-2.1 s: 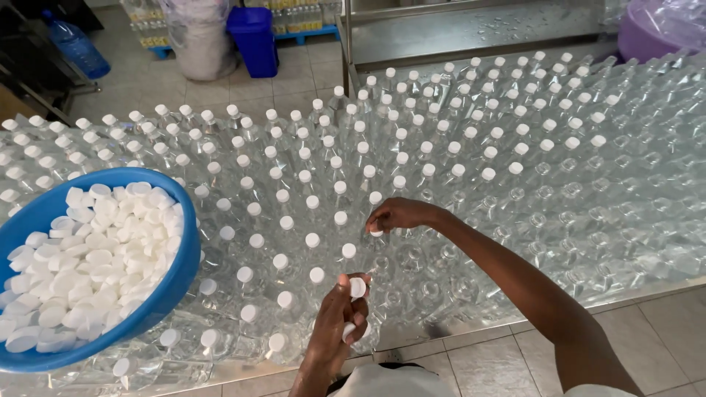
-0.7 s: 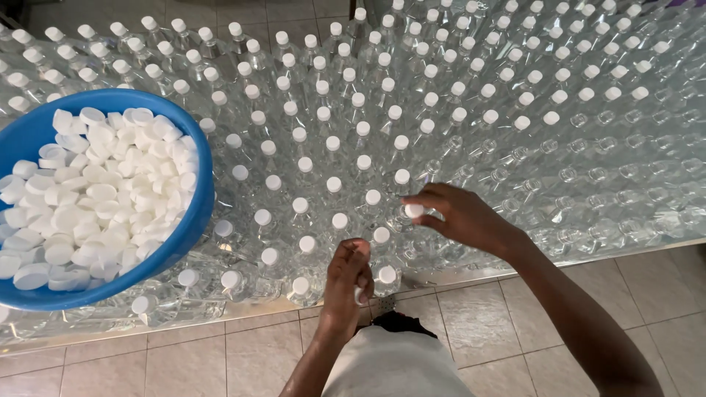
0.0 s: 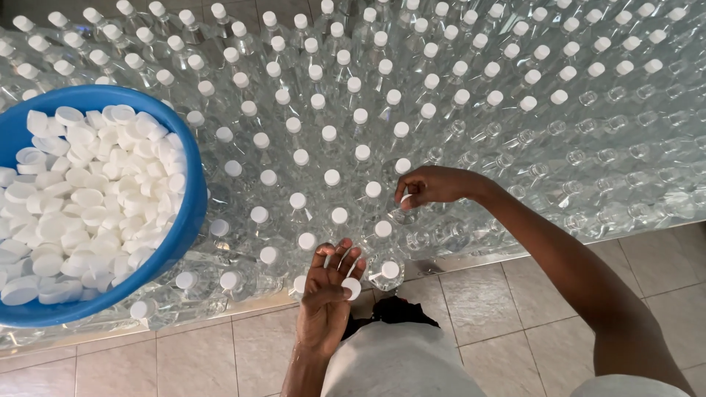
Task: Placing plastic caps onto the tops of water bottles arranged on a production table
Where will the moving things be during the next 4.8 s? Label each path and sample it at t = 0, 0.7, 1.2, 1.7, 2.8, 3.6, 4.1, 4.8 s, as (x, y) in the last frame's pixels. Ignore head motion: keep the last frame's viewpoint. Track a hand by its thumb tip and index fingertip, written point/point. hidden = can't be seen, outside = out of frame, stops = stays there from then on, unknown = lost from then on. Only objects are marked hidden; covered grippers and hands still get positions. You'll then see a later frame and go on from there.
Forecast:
white bottle cap: (351, 289) (389, 268) (425, 239) (428, 234) (432, 224) (420, 235) stops
handful of white bottle caps: hidden hidden hidden hidden (85, 191) (46, 220) (364, 249) (425, 277)
white bottle cap: hidden hidden hidden hidden hidden hidden (388, 235) (502, 228)
left hand: (351, 294)/(332, 255) (395, 282)/(383, 230) (213, 294)/(222, 265) (72, 212)/(44, 186) (115, 193)/(76, 181) outside/(27, 182) (346, 227)/(372, 213) (402, 261)/(423, 244)
right hand: (403, 207)/(399, 205) (400, 309)/(376, 269) (420, 253)/(415, 228) (426, 240)/(420, 238) (423, 222)/(415, 221) (426, 219)/(417, 195) (380, 249)/(388, 219) (497, 238)/(485, 219)

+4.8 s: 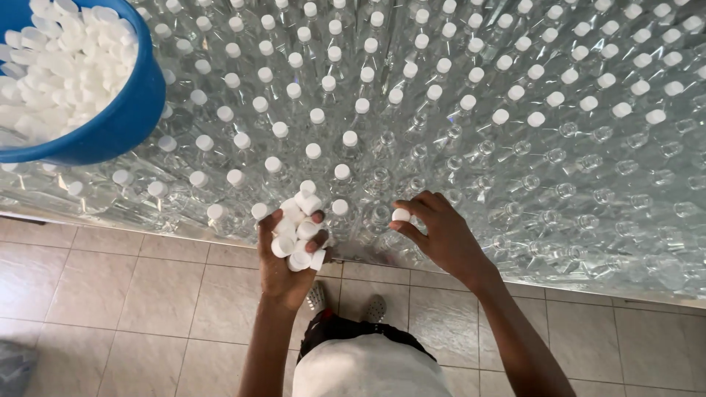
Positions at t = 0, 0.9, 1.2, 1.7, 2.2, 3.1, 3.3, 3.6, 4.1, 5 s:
handful of white bottle caps: (299, 229) (287, 205) (287, 207) (301, 225) (304, 218) (319, 216) (323, 218) (327, 225) (306, 231) (324, 236)
white bottle cap: (400, 215) (381, 214) stops
white bottle cap: hidden hidden hidden (325, 197) (394, 178) (379, 176) stops
white bottle cap: hidden hidden hidden hidden (324, 193) (339, 190) (342, 192) (357, 183) (386, 135) (384, 137)
left hand: (278, 206)/(311, 201) (273, 178)/(307, 182) (279, 178)/(309, 186) (299, 196)/(323, 210) (293, 192)/(328, 198) (310, 194)/(336, 197) (315, 196)/(340, 199) (318, 200)/(342, 198) (291, 208)/(317, 205) (323, 210)/(350, 217)
right hand: (395, 224)/(394, 205) (373, 211)/(372, 211) (368, 205)/(373, 186) (322, 210)/(324, 186) (387, 189)/(384, 165) (372, 168)/(372, 173) (361, 173)/(357, 153) (352, 194)/(345, 178) (371, 139)/(381, 134) (371, 132)/(391, 100)

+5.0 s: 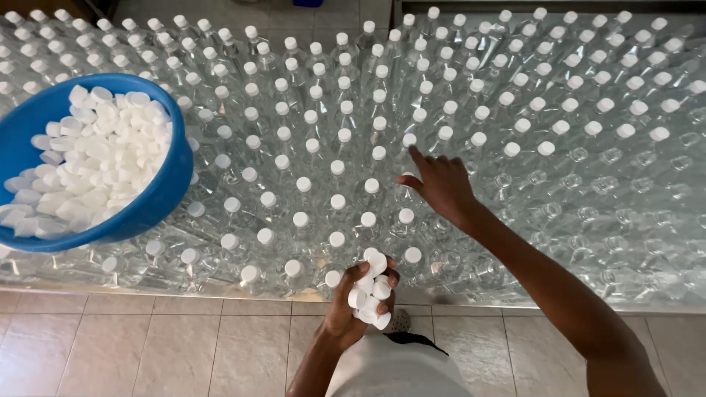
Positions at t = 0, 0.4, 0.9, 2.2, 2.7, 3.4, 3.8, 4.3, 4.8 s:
handful of white bottle caps: (371, 290) (399, 305) (384, 287) (405, 285) (398, 296) (393, 274) (394, 280) (407, 271) (412, 261)
white bottle cap: (377, 262) (420, 271) (454, 260) hidden (454, 261) stops
white bottle cap: hidden hidden hidden (451, 264) (448, 226) stops
white bottle cap: hidden hidden hidden hidden hidden hidden hidden (413, 244) (441, 189)
left hand: (367, 264)/(393, 267) (407, 274)/(423, 282) (378, 256)/(400, 260) (385, 259)/(405, 255) (377, 272)/(395, 264) (379, 244)/(403, 242) (377, 244)/(396, 252) (389, 238)/(407, 241) (397, 232)/(408, 234)
right hand: (398, 179)/(413, 146) (422, 285)/(401, 264) (449, 270)/(440, 251) (447, 282)/(437, 249) (447, 232)/(435, 221) (439, 222)/(431, 226) (394, 299)/(395, 264) (418, 243)/(401, 237) (441, 192)/(430, 186)

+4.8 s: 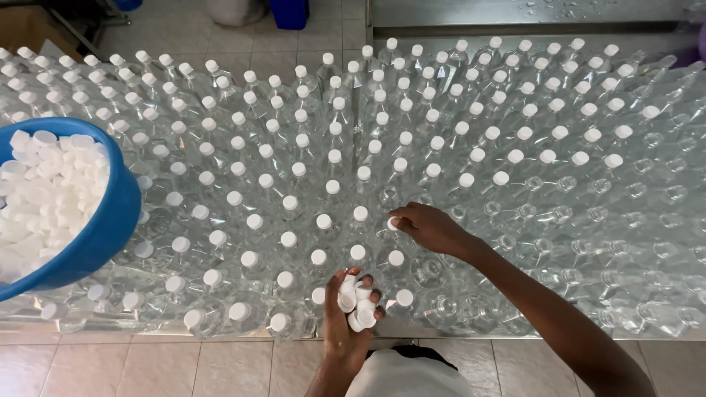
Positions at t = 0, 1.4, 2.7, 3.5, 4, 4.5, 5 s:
handful of white bottle caps: (357, 302) (386, 308) (372, 279) (413, 303) (386, 310) (395, 313) (420, 320)
white bottle cap: hidden (386, 262) (405, 187) (396, 191) stops
white bottle cap: hidden hidden hidden (418, 276) (456, 308) stops
left hand: (341, 272)/(355, 273) (387, 273)/(401, 286) (360, 255)/(374, 285) (405, 257)/(438, 263) (388, 268)/(404, 290) (390, 272)/(412, 289) (412, 273)/(459, 302)
right hand: (397, 223)/(389, 217) (386, 262)/(377, 263) (398, 182)/(399, 188) (415, 291)/(402, 269) (447, 321)/(443, 297) (452, 310)/(449, 305) (457, 284)/(448, 261)

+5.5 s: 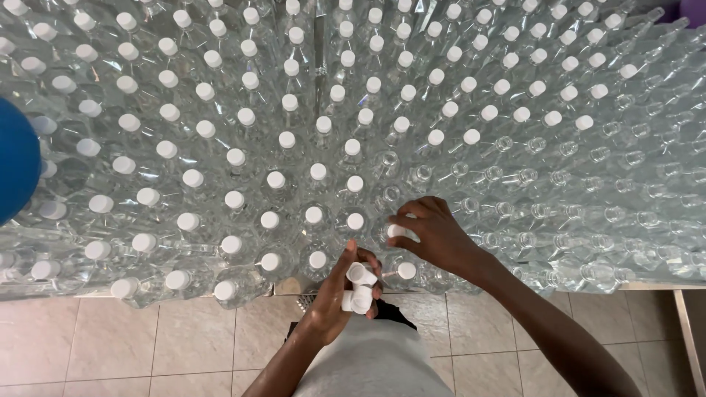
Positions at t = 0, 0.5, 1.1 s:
handful of white bottle caps: (359, 289) (339, 284) (372, 278)
left hand: (352, 242)/(377, 269) (340, 250)/(351, 262) (370, 235)/(394, 268)
right hand: (391, 245)/(388, 223) (388, 235)/(385, 231) (378, 276)/(365, 247)

